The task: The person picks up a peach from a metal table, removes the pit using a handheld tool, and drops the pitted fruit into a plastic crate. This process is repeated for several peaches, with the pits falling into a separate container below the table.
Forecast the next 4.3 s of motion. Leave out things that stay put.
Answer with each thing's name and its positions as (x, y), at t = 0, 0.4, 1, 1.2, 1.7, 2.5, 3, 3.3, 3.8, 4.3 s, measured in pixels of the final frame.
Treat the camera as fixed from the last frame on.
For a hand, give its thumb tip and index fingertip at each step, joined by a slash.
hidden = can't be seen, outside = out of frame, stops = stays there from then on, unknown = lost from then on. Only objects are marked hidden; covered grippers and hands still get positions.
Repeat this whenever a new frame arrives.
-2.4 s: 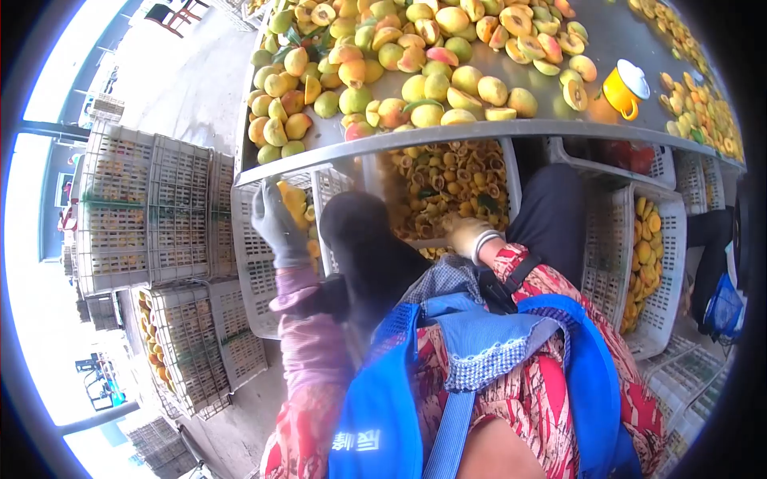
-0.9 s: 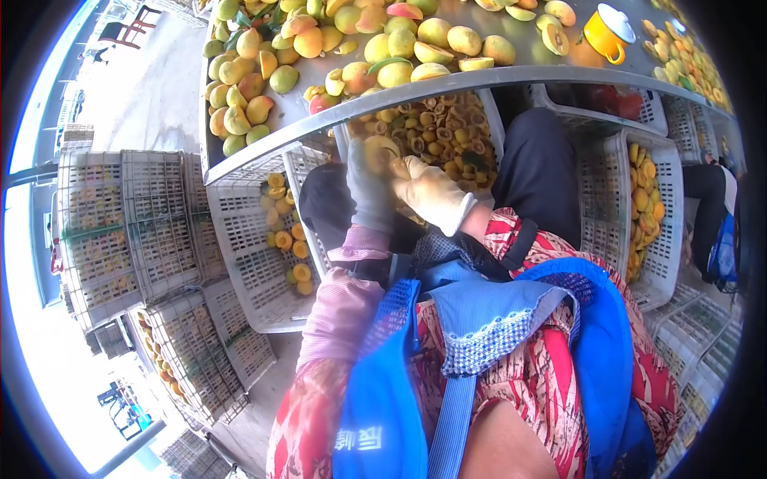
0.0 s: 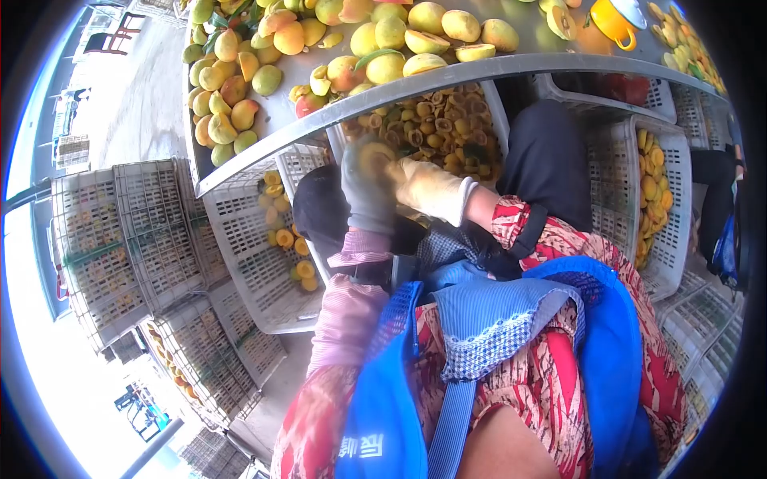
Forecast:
metal pitting tool: (388, 165) (389, 168) (402, 177) (413, 182) (421, 198) (439, 118) outside outside outside outside
yellow peach half: (376, 159) (377, 159) (394, 163) (405, 167) (419, 175) hidden hidden hidden hidden hidden
left hand: (374, 152)/(366, 139) (376, 151)/(376, 139) (384, 148)/(391, 141) (398, 145)/(402, 142) (405, 149)/(430, 151) (237, 194)/(228, 192) outside outside (276, 40)/(275, 41) (220, 33)/(219, 28)
right hand: (393, 190)/(392, 180) (392, 186)/(396, 185) (402, 201)/(406, 206) (413, 205)/(428, 207) (433, 218)/(454, 223) (461, 140)/(461, 126) outside outside outside outside

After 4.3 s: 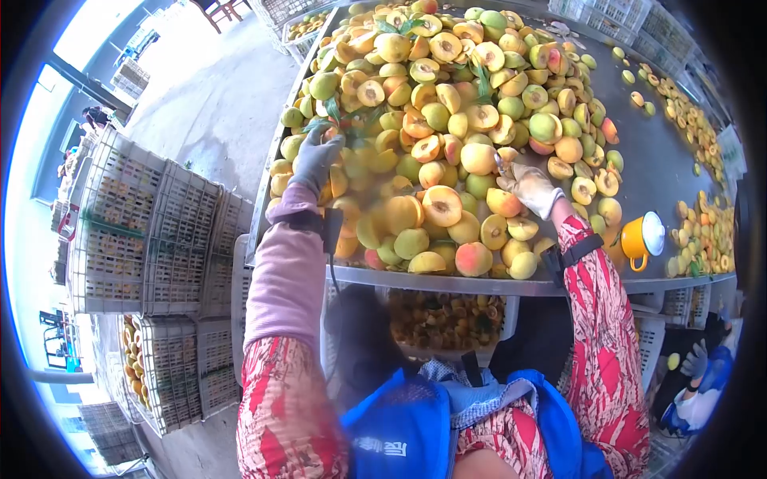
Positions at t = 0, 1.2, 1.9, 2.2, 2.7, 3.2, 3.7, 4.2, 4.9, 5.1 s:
metal pitting tool: (500, 164) (431, 335) (432, 336) (433, 337) (437, 359) (435, 361) hidden hidden (444, 310) (424, 331)
orange-yellow peach half: hidden (421, 326) (427, 320) (430, 330) (438, 335) (440, 335) (428, 306) hidden hidden hidden
yellow-green peach half: hidden (370, 231) (370, 231) (370, 231) (370, 231) (370, 231) (370, 231) (370, 231) (386, 270) (412, 323)
left hand: (338, 138)/(337, 127) (412, 317)/(423, 307) (419, 307)/(420, 300) (436, 325)/(435, 314) (438, 323)/(443, 315) (429, 320)/(441, 314) (433, 317)/(429, 297) (283, 299)/(257, 289) (386, 271)/(384, 254) (415, 322)/(418, 304)
right hand: (500, 180)/(508, 171) (427, 354)/(438, 342) (427, 347)/(431, 337) (433, 354)/(435, 345) (436, 372)/(443, 376) (433, 369)/(435, 376) (442, 343)/(448, 338) (452, 349)/(453, 338) (441, 330)/(439, 322) (422, 347)/(430, 330)

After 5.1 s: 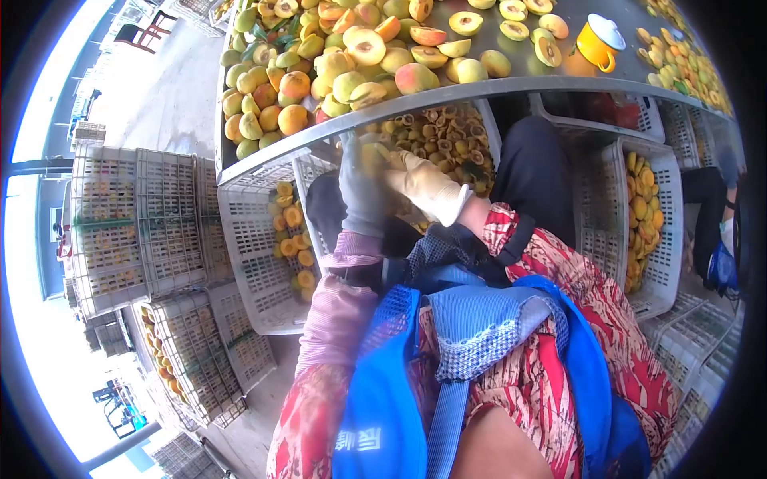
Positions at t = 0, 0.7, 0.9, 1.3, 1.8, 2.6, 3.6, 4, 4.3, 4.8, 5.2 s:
metal pitting tool: (387, 160) (395, 174) (401, 152) (409, 150) (425, 143) (448, 133) (405, 168) (404, 177) (404, 181) (395, 168) (402, 170)
yellow-green peach half: (373, 157) (387, 166) (382, 160) (407, 163) (423, 168) (407, 171) (395, 166) (393, 170) (396, 173) (390, 163) (394, 163)
left hand: (371, 148)/(373, 138) (380, 159)/(380, 146) (386, 154)/(378, 139) (389, 143)/(405, 144) (409, 158)/(405, 145) (406, 163)/(409, 153) (403, 159)/(397, 150) (382, 153)/(391, 151) (393, 157)/(400, 157) (396, 156)/(391, 147) (387, 150)/(392, 145)
right hand: (388, 174)/(398, 164) (393, 195)/(403, 183) (396, 178)/(408, 164) (415, 169)/(418, 152) (440, 153)/(442, 147) (431, 147)/(436, 146) (400, 178)/(415, 178) (400, 190)/(410, 188) (401, 192)/(409, 194) (393, 179)/(400, 185) (396, 180)/(398, 187)

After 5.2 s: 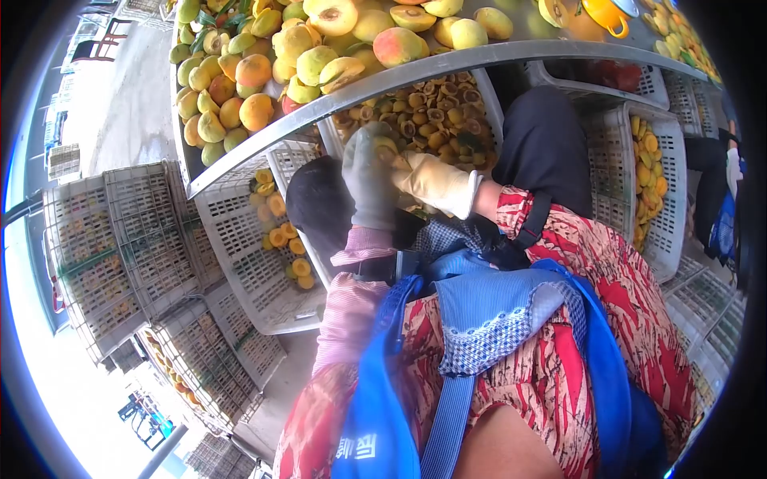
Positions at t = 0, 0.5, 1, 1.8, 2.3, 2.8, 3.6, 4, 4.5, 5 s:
metal pitting tool: (393, 159) (392, 161) (394, 167) (393, 167) (400, 175) (409, 182) (411, 199) (416, 180) (416, 186) (424, 180)
yellow-green peach half: (382, 151) (384, 153) (386, 159) (386, 158) (396, 162) (408, 168) (417, 178) (412, 171) (417, 168) (420, 175)
left hand: (372, 137)/(377, 130) (368, 137)/(380, 133) (375, 143)/(384, 136) (376, 142)/(386, 135) (387, 139)/(395, 136) (399, 144)/(412, 142) (414, 158)/(425, 155) (402, 152)/(414, 147) (406, 144)/(422, 146) (397, 137)/(427, 148)
right hand: (387, 174)/(390, 178) (385, 182)/(395, 173) (388, 191)/(399, 188) (388, 186)/(395, 192) (392, 184)/(398, 195) (406, 188)/(417, 207) (415, 201)/(416, 221) (415, 197)/(416, 189) (411, 198)/(424, 208) (425, 187)/(429, 211)

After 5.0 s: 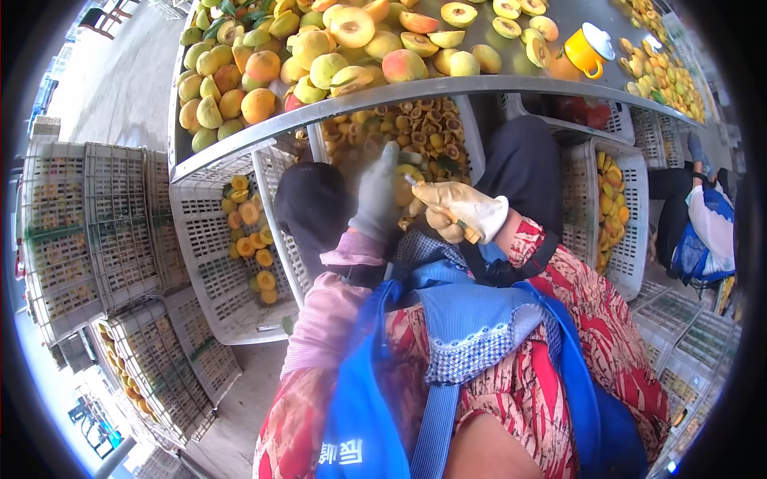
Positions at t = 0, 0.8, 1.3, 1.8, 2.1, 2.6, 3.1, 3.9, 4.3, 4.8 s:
metal pitting tool: (413, 183) (414, 197) (410, 194) (405, 190) (405, 192) hidden hidden (442, 102) (420, 125) (400, 159)
yellow-green peach half: (407, 181) (408, 188) (405, 184) (402, 175) (405, 171) (379, 167) hidden hidden hidden hidden
yellow peach half: (352, 80) (352, 80) (352, 80) (352, 80) (352, 80) (352, 80) (352, 80) (373, 100) (392, 156) (372, 163)
left hand: (392, 144)/(416, 159) (417, 196)/(413, 165) (399, 160)/(409, 167) (394, 147)/(406, 156) (392, 142)/(413, 151) (359, 150)/(375, 147) (191, 189)/(169, 186) (366, 94)/(363, 83) (389, 154)/(370, 140) (377, 152)/(378, 145)
right hand: (415, 187)/(415, 213) (416, 209)/(421, 216) (412, 213)/(418, 211) (401, 199)/(409, 215) (409, 189)/(412, 212) (400, 186)/(409, 177) (406, 196)/(413, 177) (433, 123)/(429, 114) (412, 152)/(408, 146) (398, 176)/(406, 176)

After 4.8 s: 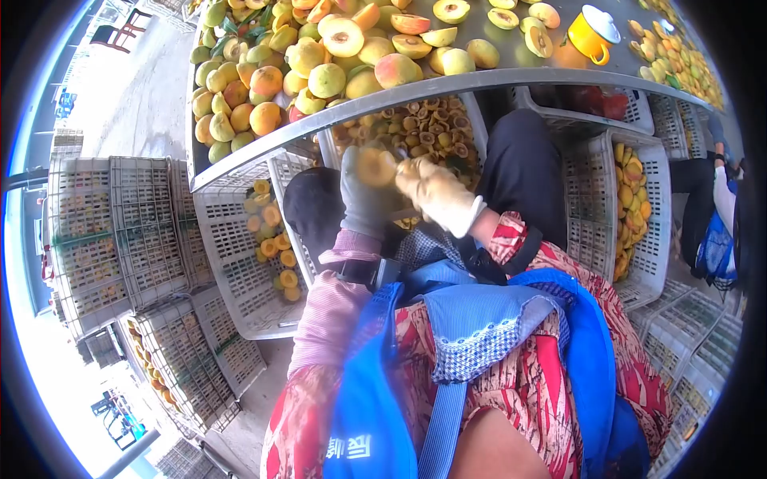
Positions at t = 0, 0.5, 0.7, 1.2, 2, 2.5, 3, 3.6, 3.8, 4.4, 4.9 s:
metal pitting tool: (400, 162) (389, 166) (389, 176) (399, 173) (397, 188) (418, 183) (431, 173) (405, 157) (403, 165) (385, 157) (377, 164)
yellow peach half: (376, 166) (380, 164) (378, 171) (387, 166) (397, 175) (413, 166) (421, 147) hidden hidden hidden hidden
green-skinned peach half: (327, 80) (327, 80) (327, 80) (327, 80) (327, 80) (327, 80) (327, 80) (327, 80) (329, 76) (362, 152) (370, 159)
left hand: (378, 156)/(381, 149) (375, 151)/(378, 144) (356, 151)/(374, 147) (358, 145)/(383, 146) (383, 145)/(403, 157) (413, 138)/(424, 158) (425, 136)/(424, 128) (272, 111)/(248, 93) (339, 89)/(327, 54) (355, 143)/(368, 131) (364, 149)/(352, 134)
right hand: (398, 179)/(409, 178) (389, 188)/(398, 180) (381, 196)/(391, 192) (395, 187)/(411, 183) (398, 188)/(415, 214) (418, 185)/(429, 207) (446, 163)/(455, 199) (406, 170)/(411, 182) (402, 180)/(410, 191) (391, 181)/(389, 178) (387, 184)/(398, 175)

